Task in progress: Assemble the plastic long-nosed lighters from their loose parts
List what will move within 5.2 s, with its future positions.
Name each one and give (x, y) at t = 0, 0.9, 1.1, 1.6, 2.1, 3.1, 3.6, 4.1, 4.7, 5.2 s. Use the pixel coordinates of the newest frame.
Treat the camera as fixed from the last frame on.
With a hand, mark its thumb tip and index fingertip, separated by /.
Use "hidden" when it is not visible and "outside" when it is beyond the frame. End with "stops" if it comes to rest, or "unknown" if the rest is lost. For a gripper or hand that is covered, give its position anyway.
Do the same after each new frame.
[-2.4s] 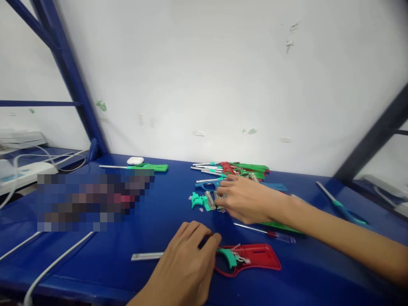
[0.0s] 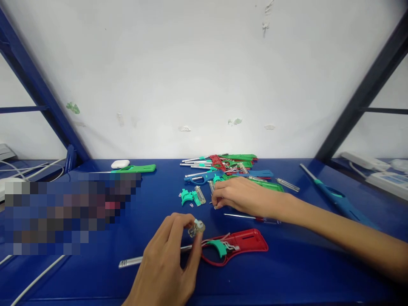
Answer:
clear plastic fuel tank: (196, 228) (196, 228) (196, 229) (196, 229) (193, 228) (200, 233) (200, 239) (199, 231) (194, 238) (193, 240)
small white valve lever: (211, 203) (211, 203) (211, 203) (213, 198) (210, 218) (208, 226) (207, 234) (205, 223) (201, 229) (197, 231)
left hand: (194, 230)/(198, 227) (197, 230)/(199, 230) (197, 230)/(199, 231) (195, 230)/(198, 228) (196, 231)/(200, 224) (194, 233)/(202, 230) (184, 235)/(202, 234) (191, 230)/(197, 244) (197, 232)/(199, 244) (196, 232)/(196, 248)
right hand: (218, 202)/(219, 208) (221, 199)/(220, 199) (225, 196)/(224, 203) (222, 196)/(220, 202) (209, 219)/(214, 222) (201, 229)/(216, 231) (204, 232)/(214, 238) (198, 225)/(208, 228) (201, 232)/(204, 229) (195, 235)/(204, 232)

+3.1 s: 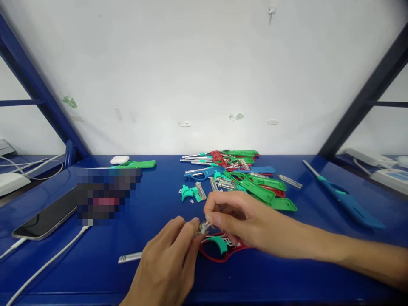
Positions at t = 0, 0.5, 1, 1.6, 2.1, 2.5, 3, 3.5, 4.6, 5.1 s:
red lighter body with metal nozzle and teal trigger: (216, 243) (216, 243) (216, 243) (216, 243) (216, 243) (216, 243) (216, 243) (216, 243) (227, 245) (228, 247)
clear plastic fuel tank: (200, 229) (200, 235) (198, 227) (194, 234) (193, 236) (193, 235) (198, 235) (209, 207) (246, 223) (248, 226)
small white valve lever: (208, 223) (208, 231) (205, 220) (201, 226) (197, 227) (197, 224) (206, 220) (215, 191) (228, 225) (229, 229)
left hand: (194, 230)/(202, 226) (184, 231)/(202, 231) (191, 226)/(197, 241) (197, 229)/(199, 241) (196, 229)/(196, 245) (196, 231)/(197, 245) (199, 233)/(199, 243) (199, 230)/(203, 219) (220, 232)/(228, 233) (221, 233)/(230, 237)
right hand: (201, 226)/(216, 229) (204, 229)/(214, 235) (198, 222)/(208, 225) (200, 229)/(204, 226) (195, 232)/(204, 229) (193, 230)/(209, 230) (204, 214)/(201, 220) (203, 207)/(215, 199) (234, 232)/(232, 229) (236, 237)/(234, 233)

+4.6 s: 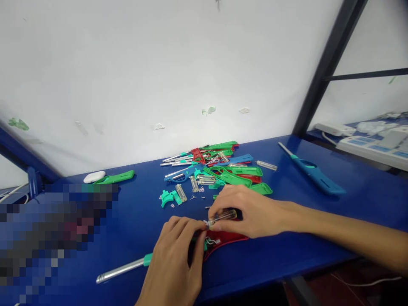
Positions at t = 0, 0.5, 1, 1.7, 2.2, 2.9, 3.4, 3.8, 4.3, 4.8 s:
red lighter body with metal nozzle and teal trigger: (207, 244) (206, 246) (206, 247) (206, 248) (207, 249) (208, 251) (209, 250) (207, 252) stops
clear plastic fuel tank: (223, 218) (225, 221) (228, 221) (228, 222) (230, 228) stops
small white valve lever: (207, 224) (208, 228) (209, 228) (209, 229) (211, 232) stops
left hand: (200, 232)/(208, 231) (199, 234)/(208, 235) (199, 234)/(208, 235) (198, 234)/(208, 237) (201, 237)/(212, 238) (201, 238)/(214, 240) (203, 238)/(210, 241) (202, 238)/(214, 239) (200, 238)/(208, 239) (201, 236)/(210, 239)
right hand: (211, 230)/(211, 227) (213, 235)/(213, 231) (215, 236)/(215, 232) (215, 234)/(215, 232) (218, 238)/(218, 237) (216, 245)/(217, 238) (217, 240)/(221, 238) (217, 247)/(218, 238) (216, 244)/(218, 236) (214, 247)/(215, 237)

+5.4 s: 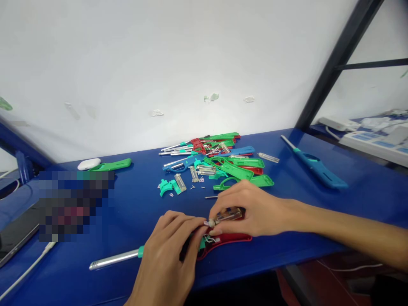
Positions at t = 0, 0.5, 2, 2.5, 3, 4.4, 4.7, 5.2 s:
clear plastic fuel tank: (227, 216) (226, 216) (223, 220) (224, 216) (225, 219) (221, 230) stops
small white valve lever: (207, 223) (207, 223) (211, 229) stops
left hand: (199, 225)/(207, 224) (194, 229)/(203, 217) (193, 245)/(204, 232) (193, 246)/(204, 232) (192, 246)/(204, 232) (190, 246)/(213, 231) (187, 247)/(212, 232) (190, 248)/(210, 235)
right hand: (212, 236)/(211, 227) (210, 229)/(209, 222) (209, 220)/(210, 219) (217, 235)/(223, 224) (215, 233)/(216, 227) (224, 236)/(223, 230) (226, 232)/(222, 230) (228, 235)/(217, 229)

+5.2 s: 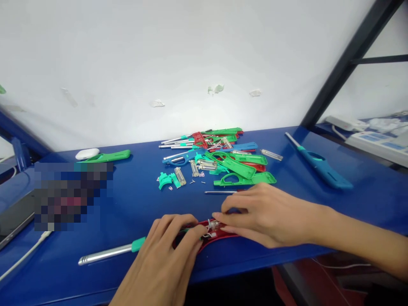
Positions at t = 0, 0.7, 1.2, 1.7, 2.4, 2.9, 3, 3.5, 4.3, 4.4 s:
red plastic cover half: (253, 167) (253, 167) (253, 167) (253, 167) (248, 165) (250, 166) (249, 166) (240, 149) (185, 233) (179, 237)
left hand: (188, 242)/(209, 230) (193, 241)/(208, 224) (191, 240)/(203, 221) (188, 241)/(199, 219) (176, 235)/(187, 214) (173, 238)/(185, 215) (173, 237)/(185, 215) (176, 235)/(185, 213) (155, 230)/(170, 223) (154, 230)/(169, 229)
right hand: (228, 231)/(216, 224) (231, 172)/(227, 174) (236, 176)/(232, 172) (250, 157)/(248, 159) (254, 162)/(252, 166) (255, 160)/(249, 164) (252, 162)/(250, 166) (257, 144)/(251, 146) unknown

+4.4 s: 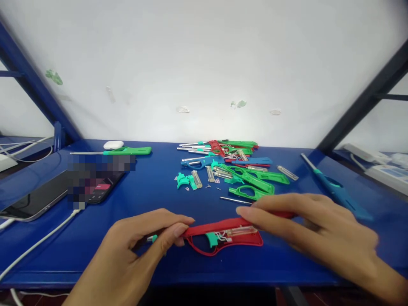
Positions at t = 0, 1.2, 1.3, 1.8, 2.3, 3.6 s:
red plastic cover half: (229, 224) (224, 234) (224, 234) (223, 236) (222, 237) (231, 239)
left hand: (188, 220)/(196, 223) (189, 225)/(198, 231) (188, 224)/(198, 231) (186, 225)/(194, 233) (182, 226)/(194, 236) (180, 239)/(210, 233)

